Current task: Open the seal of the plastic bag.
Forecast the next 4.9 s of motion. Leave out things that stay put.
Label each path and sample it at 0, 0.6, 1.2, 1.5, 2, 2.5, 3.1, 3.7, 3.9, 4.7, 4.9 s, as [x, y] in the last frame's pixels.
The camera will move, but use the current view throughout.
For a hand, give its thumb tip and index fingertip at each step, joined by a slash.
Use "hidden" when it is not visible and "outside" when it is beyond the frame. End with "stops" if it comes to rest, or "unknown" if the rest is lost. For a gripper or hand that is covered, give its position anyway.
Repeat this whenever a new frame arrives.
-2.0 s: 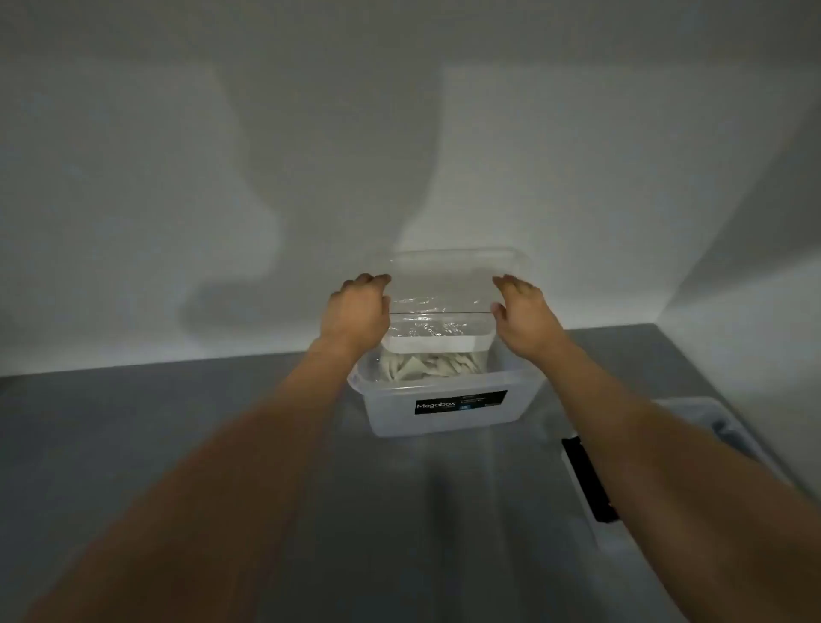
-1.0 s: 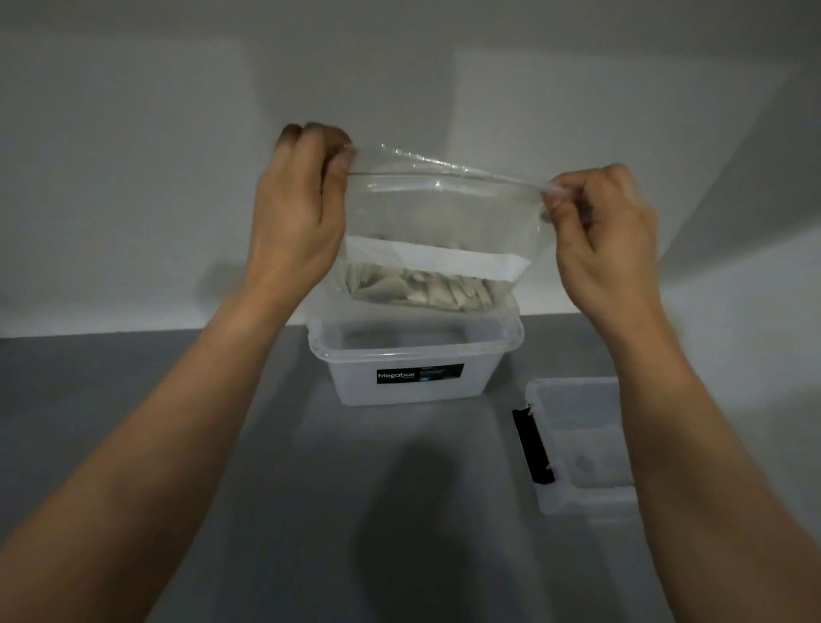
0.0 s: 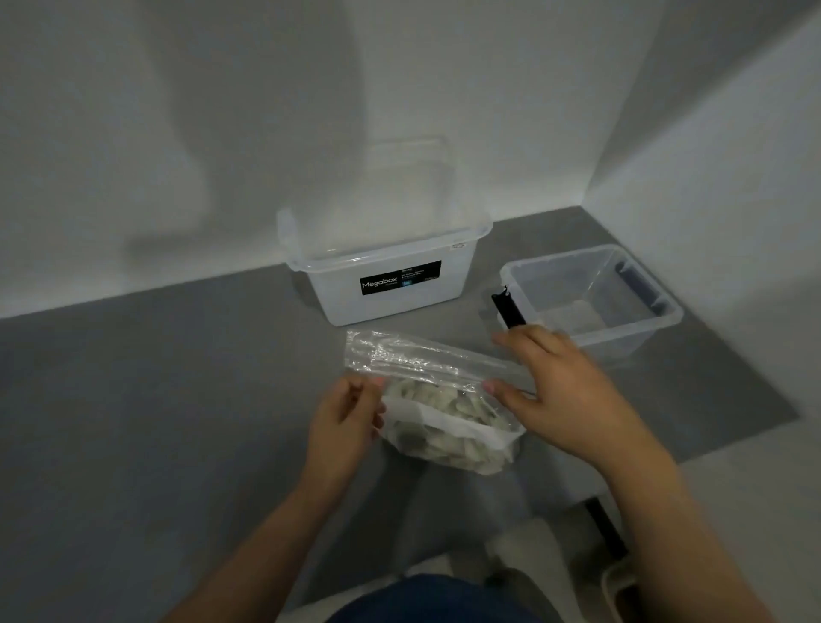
clear zip bag of white packets: [440, 409] [442, 412] [453, 410] [456, 413] [450, 415] [449, 404] [450, 400] [457, 409] [460, 407] [454, 382] [462, 387]
left hand: [378, 384]/[379, 399] [403, 318]/[386, 323] [445, 303]/[441, 301] [448, 310]/[452, 306] [431, 312]/[436, 312] [420, 308]/[426, 305] [424, 324]/[419, 343] [452, 343]/[448, 347] [454, 352]/[457, 346] [447, 397]/[428, 361] [448, 416]/[422, 367]
right hand: [486, 384]/[494, 341] [433, 336]/[429, 314] [439, 302]/[446, 301] [456, 296]/[455, 312] [452, 302]/[465, 312] [443, 287]/[460, 307] [463, 328]/[473, 347] [440, 363]/[472, 372] [455, 369]/[471, 379] [498, 398]/[506, 410] [514, 372]/[521, 382]

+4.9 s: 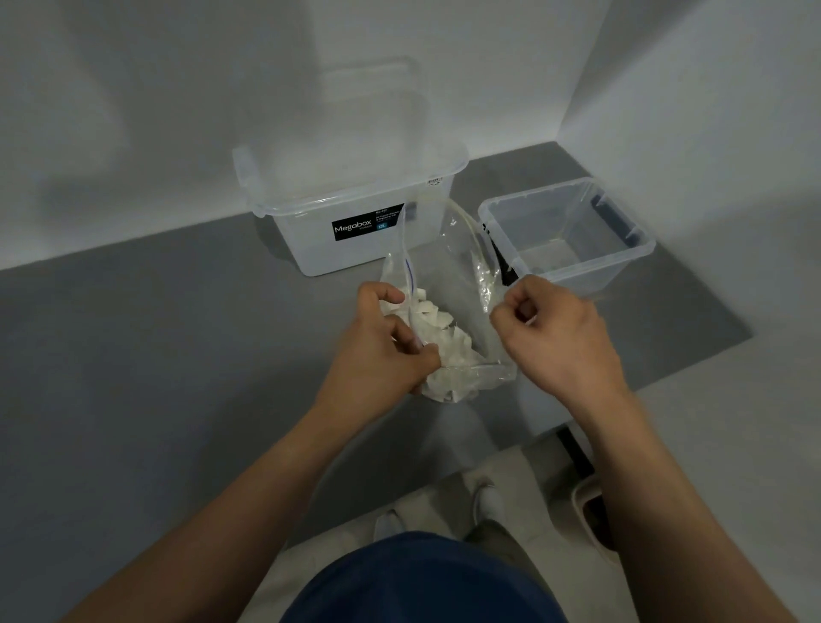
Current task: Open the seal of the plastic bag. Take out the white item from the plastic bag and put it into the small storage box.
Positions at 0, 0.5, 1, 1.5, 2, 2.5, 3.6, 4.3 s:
clear zip bag of white packets: [448, 321] [447, 323] [436, 334] [407, 325] [395, 315] [401, 336] [418, 340] [420, 333]
left hand: [435, 351]/[406, 303] [459, 389]/[399, 291] [375, 241]/[381, 253] [360, 254]/[353, 253] [326, 257]/[331, 290] [349, 303]/[348, 326] [403, 334]/[411, 333] [392, 355]/[411, 309]
right hand: [499, 303]/[506, 312] [526, 288]/[523, 287] [524, 298]/[507, 265] [502, 269]/[486, 260] [432, 285]/[446, 270] [423, 333]/[437, 297] [442, 327]/[431, 323] [456, 332]/[441, 312]

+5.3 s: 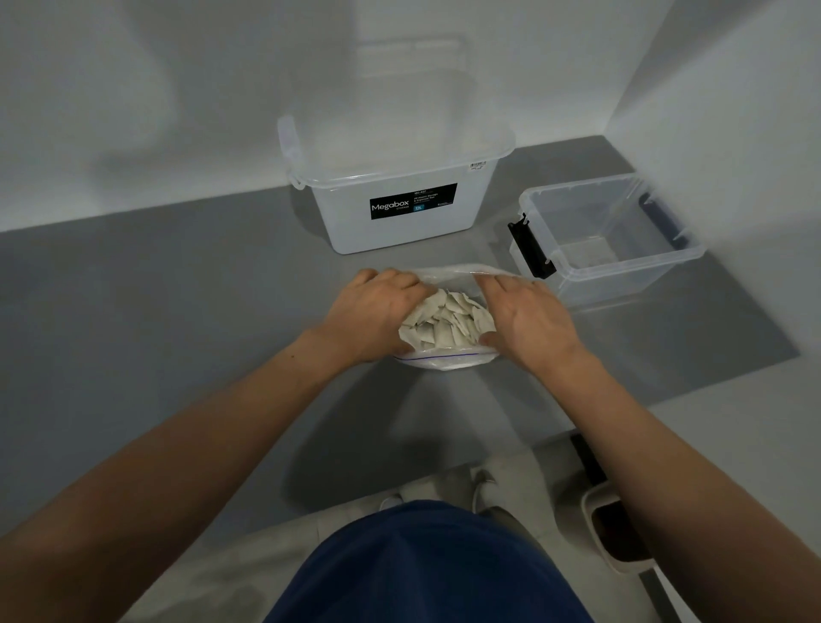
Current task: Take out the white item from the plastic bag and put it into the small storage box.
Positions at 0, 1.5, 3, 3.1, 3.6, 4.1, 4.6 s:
small white packet: hidden [476, 270] [536, 248] [536, 247] [544, 233] stops
left hand: [418, 342]/[431, 290] [476, 279]/[481, 268] [584, 261]/[544, 205] [586, 260]/[544, 205] [568, 239]/[544, 203] [442, 317]/[431, 319] [428, 352]/[425, 306]
right hand: [482, 339]/[481, 277] [494, 265]/[486, 263] [542, 229]/[541, 236] [540, 226]/[540, 231] [566, 203]/[571, 202] [471, 305]/[464, 308] [475, 340]/[484, 336]

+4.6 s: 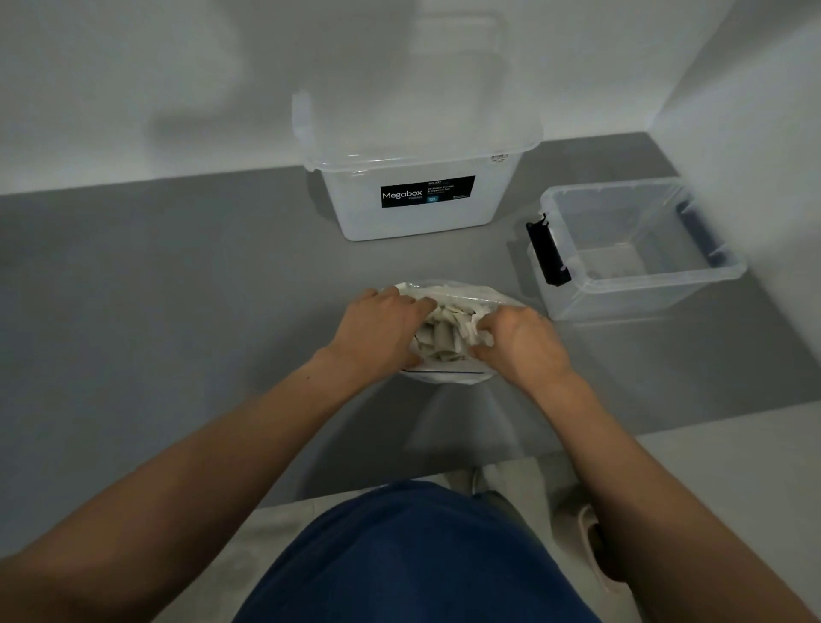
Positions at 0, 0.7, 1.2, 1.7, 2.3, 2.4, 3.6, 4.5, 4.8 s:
small white packet: hidden [474, 306] [477, 301] [500, 289] [630, 196] [619, 201] [561, 241] hidden hidden
left hand: [424, 353]/[427, 304] [476, 343]/[473, 303] [475, 325]/[474, 283] [478, 309]/[483, 293] [594, 266]/[570, 213] [612, 273]/[577, 211] [598, 280]/[576, 245] [439, 368]/[435, 328] [441, 342]/[448, 338]
right hand: [476, 345]/[487, 341] [493, 321]/[497, 320] [486, 317]/[485, 315] [519, 287]/[519, 273] [653, 177]/[647, 178] [639, 187]/[633, 189] [577, 227]/[574, 230] [471, 344]/[478, 334] [484, 335]/[486, 332]

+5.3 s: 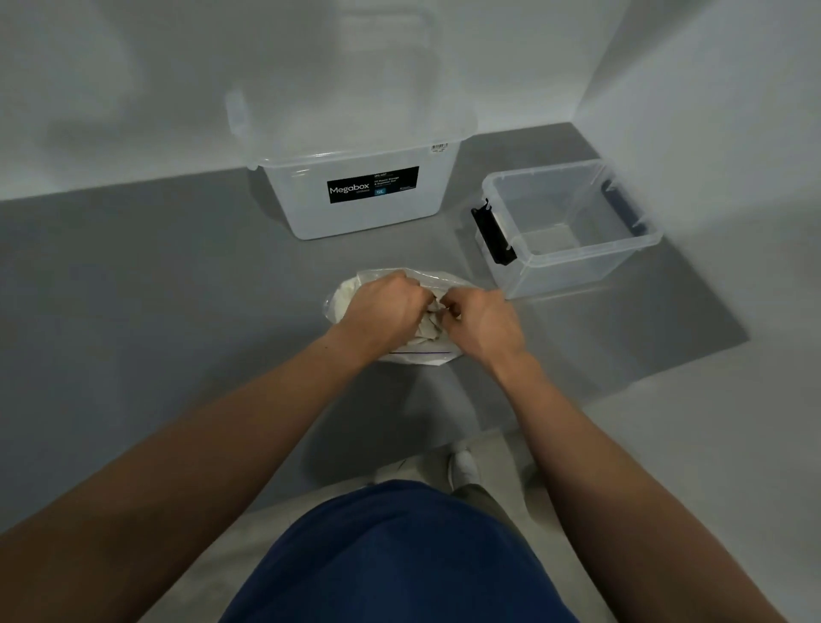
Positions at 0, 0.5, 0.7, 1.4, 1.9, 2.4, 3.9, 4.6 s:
small white packet: hidden [424, 281] [422, 287] [500, 236] [535, 212] [499, 241] [532, 244] hidden
small white packet: hidden [401, 246] [427, 243] [461, 223] [488, 173] [493, 191] [506, 222] [503, 226]
left hand: [417, 302]/[417, 308] [392, 274]/[388, 270] [417, 272]/[417, 263] [448, 199]/[446, 202] [472, 158]/[474, 155] [477, 183]/[479, 179] [542, 249]/[509, 203] [544, 249]/[510, 202]
right hand: [443, 313]/[444, 313] [443, 293]/[439, 287] [441, 271]/[435, 263] [531, 216]/[520, 208] [553, 197]/[546, 200] [509, 228]/[507, 233] [519, 216]/[512, 218] [521, 262]/[512, 259]

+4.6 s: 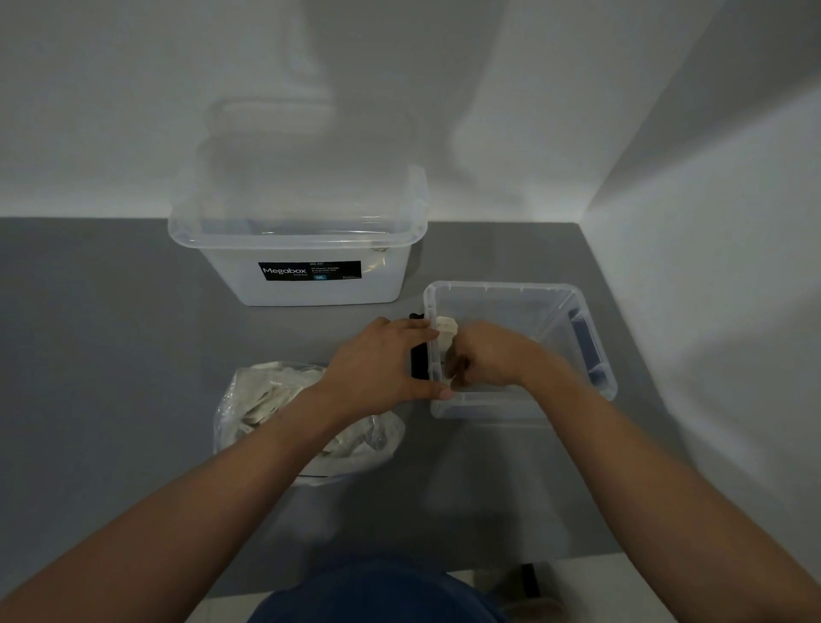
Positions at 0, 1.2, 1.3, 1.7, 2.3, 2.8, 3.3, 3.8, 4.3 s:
clear zip bag of white packets: [323, 434] [323, 434] [323, 434] [323, 434] [323, 434] [323, 434] [323, 434] [307, 425] [293, 423]
left hand: [454, 390]/[439, 322] [455, 390]/[439, 323] [454, 389]/[440, 323] [455, 389]/[440, 323] [456, 390]/[440, 322] [454, 389]/[439, 322] [328, 360]/[328, 335] [257, 457]/[273, 411] [262, 436]/[285, 383]
right hand: [456, 381]/[450, 375] [451, 356]/[455, 351] [450, 351]/[455, 346] [450, 372]/[447, 365] [455, 365]/[458, 348] [448, 342]/[455, 338] [431, 341]/[431, 336] [331, 448]/[345, 424] [320, 427]/[324, 418]

